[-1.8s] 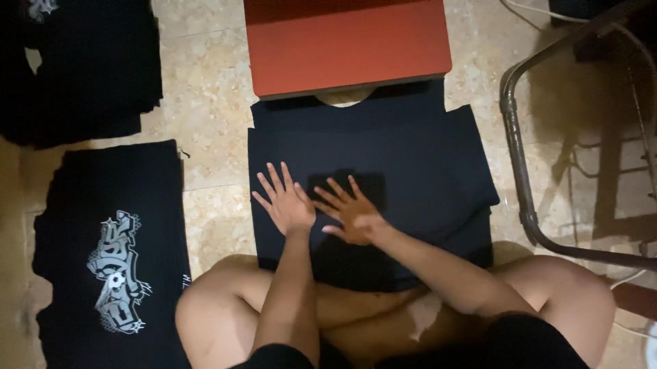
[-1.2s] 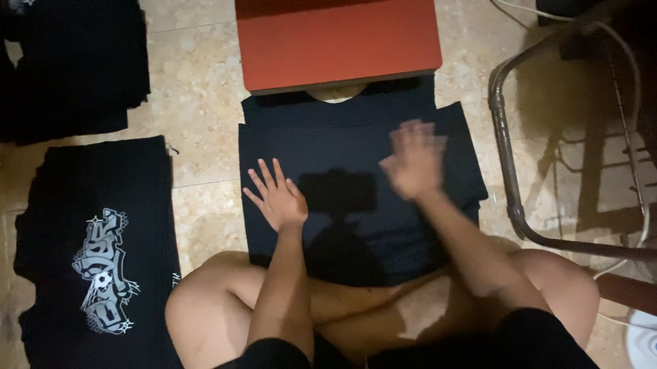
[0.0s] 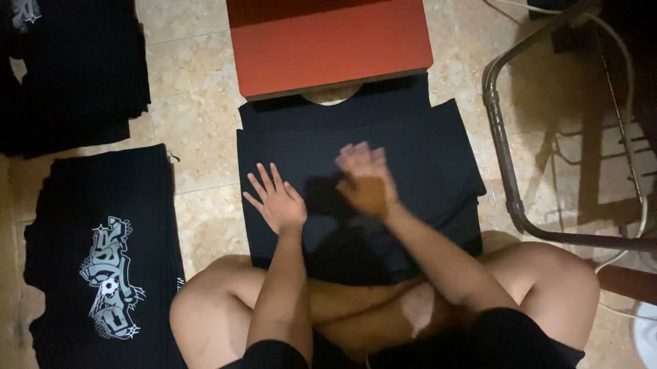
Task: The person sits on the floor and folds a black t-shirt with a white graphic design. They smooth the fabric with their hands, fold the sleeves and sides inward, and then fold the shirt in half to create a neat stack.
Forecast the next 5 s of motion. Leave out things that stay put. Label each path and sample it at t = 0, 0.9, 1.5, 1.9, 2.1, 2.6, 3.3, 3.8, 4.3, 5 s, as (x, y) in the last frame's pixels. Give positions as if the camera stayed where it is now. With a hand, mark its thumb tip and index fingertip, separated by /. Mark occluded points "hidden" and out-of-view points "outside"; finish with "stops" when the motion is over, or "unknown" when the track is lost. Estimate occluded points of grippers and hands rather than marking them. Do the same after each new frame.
left hand: (284, 184)/(272, 164) (285, 184)/(271, 165) (282, 183)/(271, 164) (285, 183)/(272, 163) (286, 182)/(273, 162) (327, 182)/(318, 159) (274, 146)/(262, 125) (337, 181)/(319, 156) (350, 208)/(332, 181) (350, 207)/(333, 181)
right hand: (340, 188)/(341, 160) (360, 160)/(364, 136) (322, 204)/(329, 177) (425, 180)/(453, 173) (448, 173)/(476, 172) (354, 182)/(370, 154) (398, 155)/(424, 143) (383, 159)/(408, 142) (378, 128)/(410, 115) (368, 152)/(394, 130)

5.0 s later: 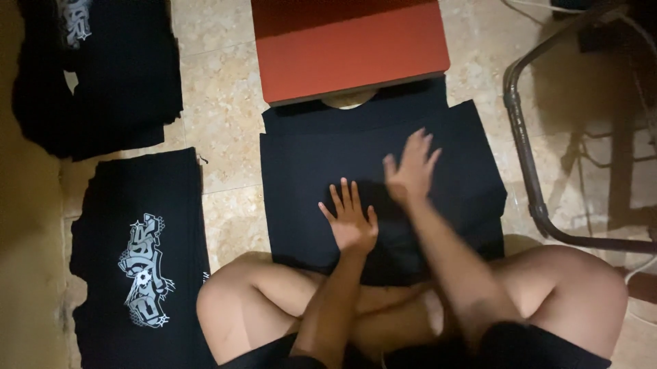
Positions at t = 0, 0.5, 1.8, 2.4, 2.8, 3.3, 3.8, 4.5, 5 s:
left hand: (370, 209)/(353, 183) (307, 155)/(299, 135) (307, 177)/(291, 160) stops
right hand: (388, 155)/(414, 133) (371, 195)/(387, 173) (441, 152)/(473, 140) (339, 221)/(331, 194) (431, 142)/(449, 121) (340, 209)/(335, 184) (351, 203)/(352, 178) (392, 174)/(411, 149) (392, 166)/(401, 143)

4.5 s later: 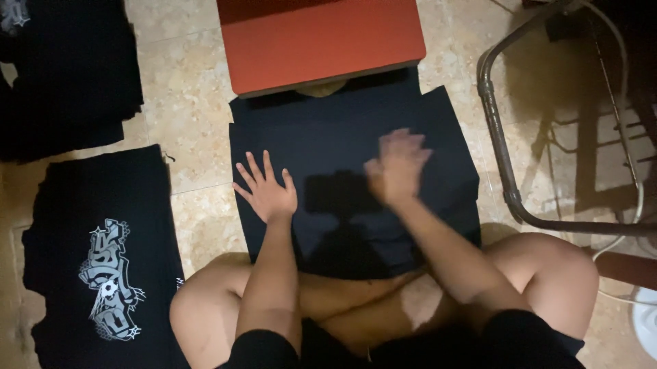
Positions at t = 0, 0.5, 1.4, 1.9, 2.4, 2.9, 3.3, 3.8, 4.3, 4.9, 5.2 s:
left hand: (285, 172)/(265, 154) (285, 172)/(265, 153) (283, 171)/(264, 153) (281, 173)/(262, 155) (339, 179)/(335, 153) (280, 159)/(262, 140) (345, 187)/(334, 156) (358, 205)/(334, 183) (351, 208)/(324, 186) stops
right hand: (369, 166)/(387, 139) (369, 157)/(377, 133) (379, 149)/(390, 128) (327, 203)/(326, 177) (391, 179)/(415, 162) (425, 173)/(453, 164) (426, 174)/(455, 166) (424, 174)/(453, 166) (349, 165)/(359, 141) (331, 179)/(323, 159) (298, 169)/(283, 150)

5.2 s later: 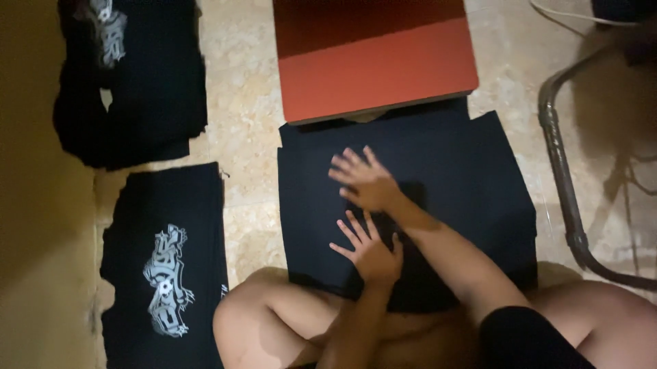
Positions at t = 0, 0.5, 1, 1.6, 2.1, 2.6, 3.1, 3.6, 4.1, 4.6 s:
left hand: (395, 238)/(365, 214) (384, 243)/(368, 225) (377, 237)/(367, 212) (395, 237)/(370, 208) (386, 236)/(362, 210) (394, 237)/(364, 208) (394, 237)/(364, 209) (389, 231)/(363, 207) (304, 190)/(286, 176) (388, 203)/(386, 176)
right hand: (342, 192)/(328, 172) (303, 222)/(287, 204) (284, 217)/(279, 188) (408, 165)/(410, 141) (351, 202)/(347, 181) (399, 181)/(407, 158) (453, 175)/(477, 156) (422, 201)/(445, 182) (460, 195)/(488, 183) (401, 197)/(414, 174)

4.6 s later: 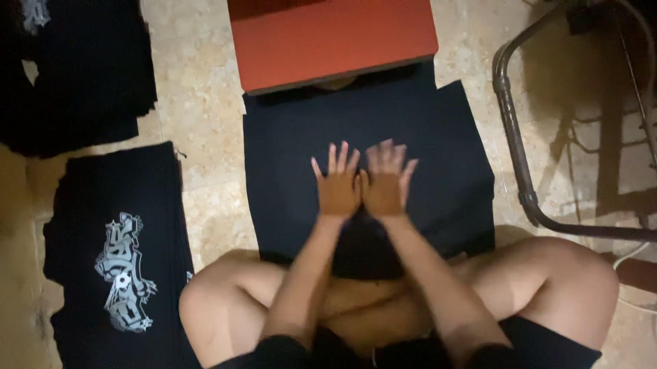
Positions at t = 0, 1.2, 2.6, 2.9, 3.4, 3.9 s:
left hand: (355, 175)/(352, 148) (339, 166)/(334, 141) (285, 153)/(266, 136) stops
right hand: (368, 169)/(379, 146) (360, 161)/(364, 136) (427, 135)/(448, 119) (309, 211)/(304, 185) (406, 129)/(421, 108) (347, 155)/(352, 128)

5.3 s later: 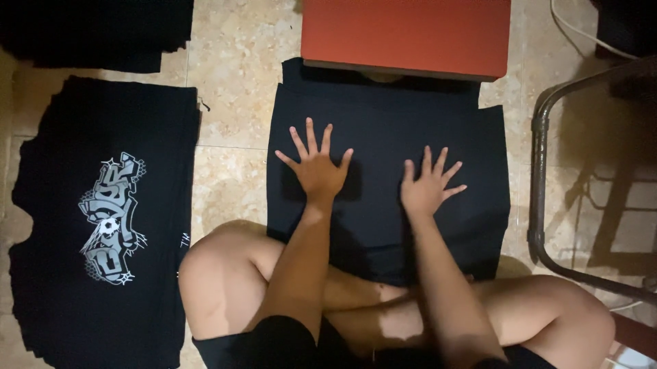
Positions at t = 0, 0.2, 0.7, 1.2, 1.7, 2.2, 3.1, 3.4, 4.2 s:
black t-shirt: (386, 181) (386, 181) (386, 181) (386, 181) (386, 181) (386, 181) (386, 181) (397, 190) (407, 182)
left hand: (349, 151)/(330, 126) (353, 153)/(330, 126) (339, 147)/(328, 125) (335, 145)/(326, 123) (329, 144)/(326, 122) (346, 149)/(336, 123) (275, 130)/(268, 132) (281, 136)/(278, 125) (307, 152)/(299, 125)
right hand: (405, 162)/(428, 149) (403, 163)/(434, 148) (354, 169)/(357, 148) (434, 155)/(443, 139) (374, 150)/(378, 129) (429, 153)/(446, 132) (415, 163)/(436, 141) (390, 170)/(395, 154) (373, 141)/(382, 145)

